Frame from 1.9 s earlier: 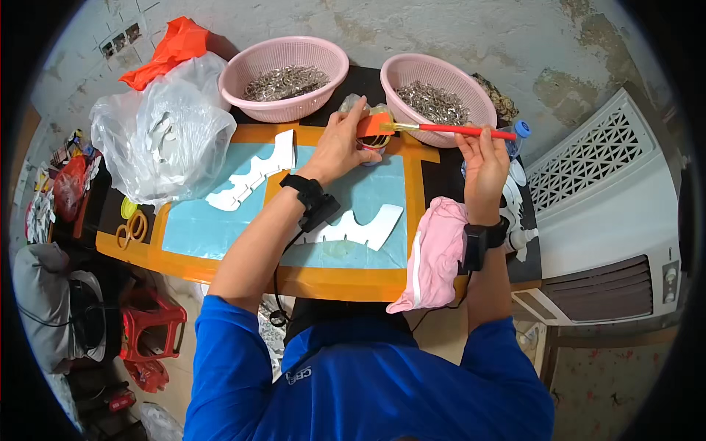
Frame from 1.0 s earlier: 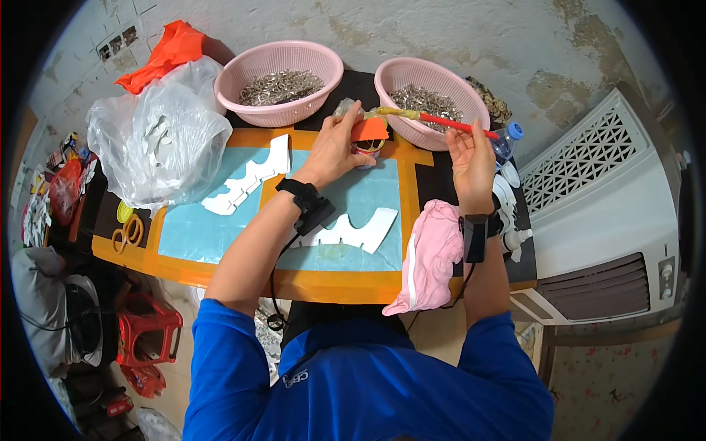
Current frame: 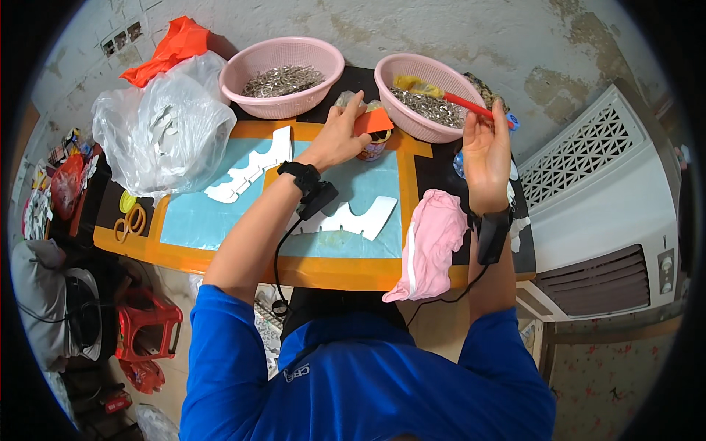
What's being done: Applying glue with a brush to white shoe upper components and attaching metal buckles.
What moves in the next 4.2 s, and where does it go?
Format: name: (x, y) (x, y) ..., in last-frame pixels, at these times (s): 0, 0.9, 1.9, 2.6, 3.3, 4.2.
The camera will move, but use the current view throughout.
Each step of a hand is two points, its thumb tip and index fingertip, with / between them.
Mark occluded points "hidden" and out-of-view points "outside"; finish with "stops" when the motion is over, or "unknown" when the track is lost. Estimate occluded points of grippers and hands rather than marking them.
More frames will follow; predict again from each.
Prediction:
red-handled glue brush: (455, 99) (454, 149) (379, 199) (353, 208) (351, 206) (365, 213)
left hand: (366, 138)/(359, 93) (379, 160)/(371, 99) (274, 236)/(284, 210) (275, 234)/(279, 199) (276, 236)/(282, 203) (277, 236)/(282, 206)
right hand: (501, 105)/(489, 100) (497, 151)/(487, 147) (415, 171)/(410, 171) (382, 190)/(384, 185) (378, 190)/(378, 184) (389, 201)/(393, 193)

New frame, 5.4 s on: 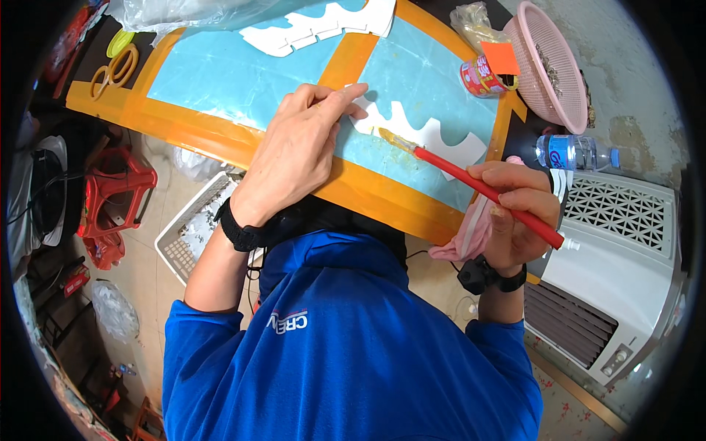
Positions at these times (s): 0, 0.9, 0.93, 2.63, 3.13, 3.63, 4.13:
red-handled glue brush: (468, 180) (492, 156) (496, 154) (470, 187) (472, 187) (481, 199) (475, 200)
right hand: (495, 204)/(504, 195) (559, 188)/(555, 173) (566, 188)/(559, 173) (497, 219)/(505, 209) (494, 219)/(503, 216) (502, 232)/(512, 228) (491, 235)/(505, 229)

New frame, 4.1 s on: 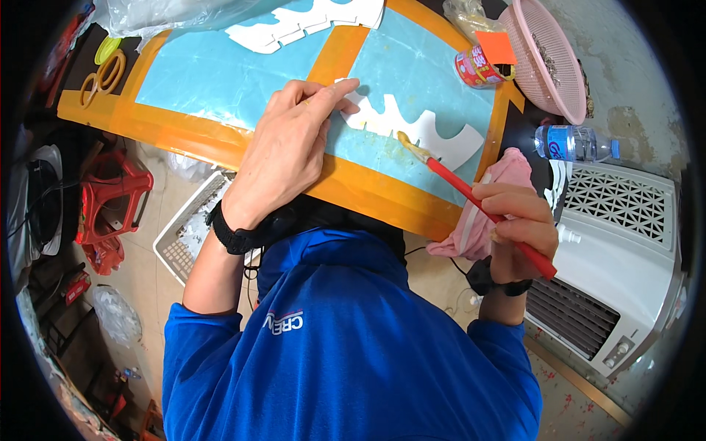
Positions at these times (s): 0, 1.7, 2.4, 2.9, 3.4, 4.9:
red-handled glue brush: (472, 195) (494, 193) (507, 188) (499, 182) (501, 194) (506, 192)
left hand: (322, 120)/(356, 82) (363, 110)/(410, 78) stops
right hand: (490, 232)/(505, 224) (506, 217)/(517, 220) (532, 207)/(544, 204) (528, 200)/(540, 203) (539, 206)/(546, 210) (542, 204)/(550, 208)

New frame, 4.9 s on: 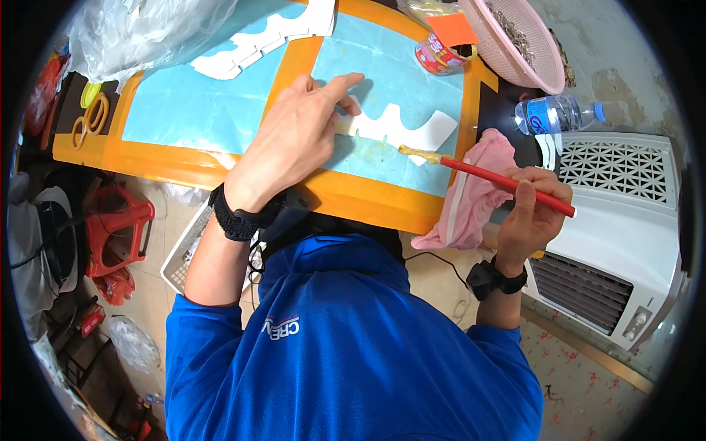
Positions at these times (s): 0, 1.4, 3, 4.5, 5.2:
red-handled glue brush: (484, 174) (487, 199) (487, 197) (510, 190) (494, 176)
right hand: (524, 181)/(534, 184) (506, 209)/(526, 212) (499, 224)/(519, 224) (537, 192)/(551, 190) (516, 190)/(533, 183)

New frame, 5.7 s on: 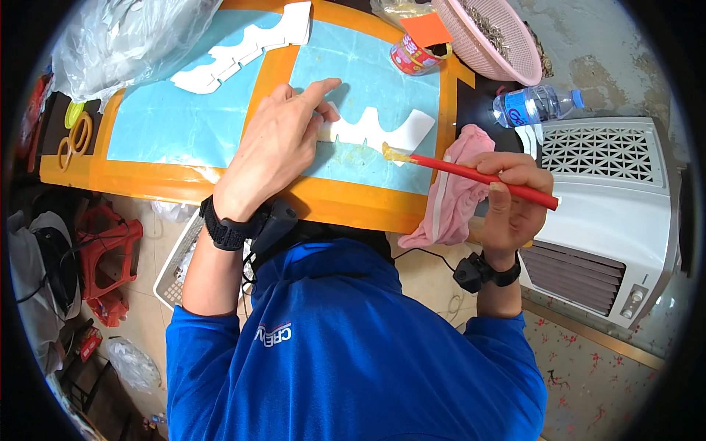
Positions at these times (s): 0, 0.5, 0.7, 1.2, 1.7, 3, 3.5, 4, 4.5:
red-handled glue brush: (469, 173) (461, 153) (454, 149) (449, 158) (470, 143) (443, 145) (455, 148) (474, 160) (470, 176)
right hand: (490, 182)/(506, 174) (487, 160)/(504, 155) (479, 154)/(497, 148) (475, 162)/(491, 154) (513, 148)/(520, 145) (482, 148)/(491, 141) (491, 147)/(501, 145) (522, 171)/(523, 166) (501, 188)/(512, 181)

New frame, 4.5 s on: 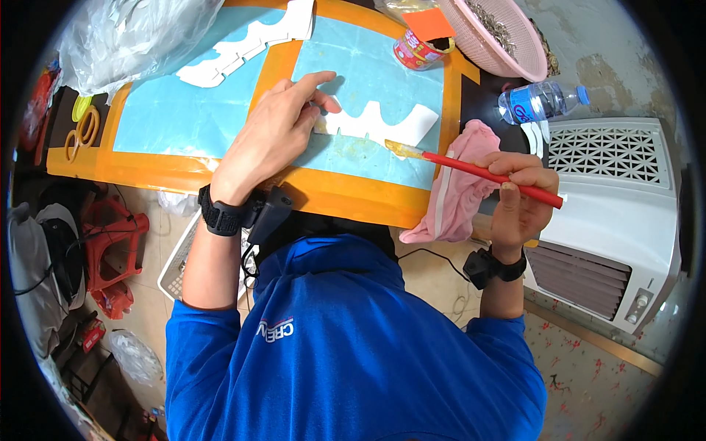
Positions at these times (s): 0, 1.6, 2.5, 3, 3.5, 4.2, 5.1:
red-handled glue brush: (472, 170) (463, 159) (400, 123) (399, 122) (415, 141) (397, 141) (431, 140)
left hand: (311, 110)/(332, 77) (277, 101)/(295, 55) (275, 101)/(291, 58) stops
right hand: (503, 182)/(515, 175) (517, 178)/(524, 167) (442, 127)/(455, 117) (437, 124)/(452, 117) (452, 151)/(467, 141) (427, 154)/(443, 138) (460, 149)/(477, 142)

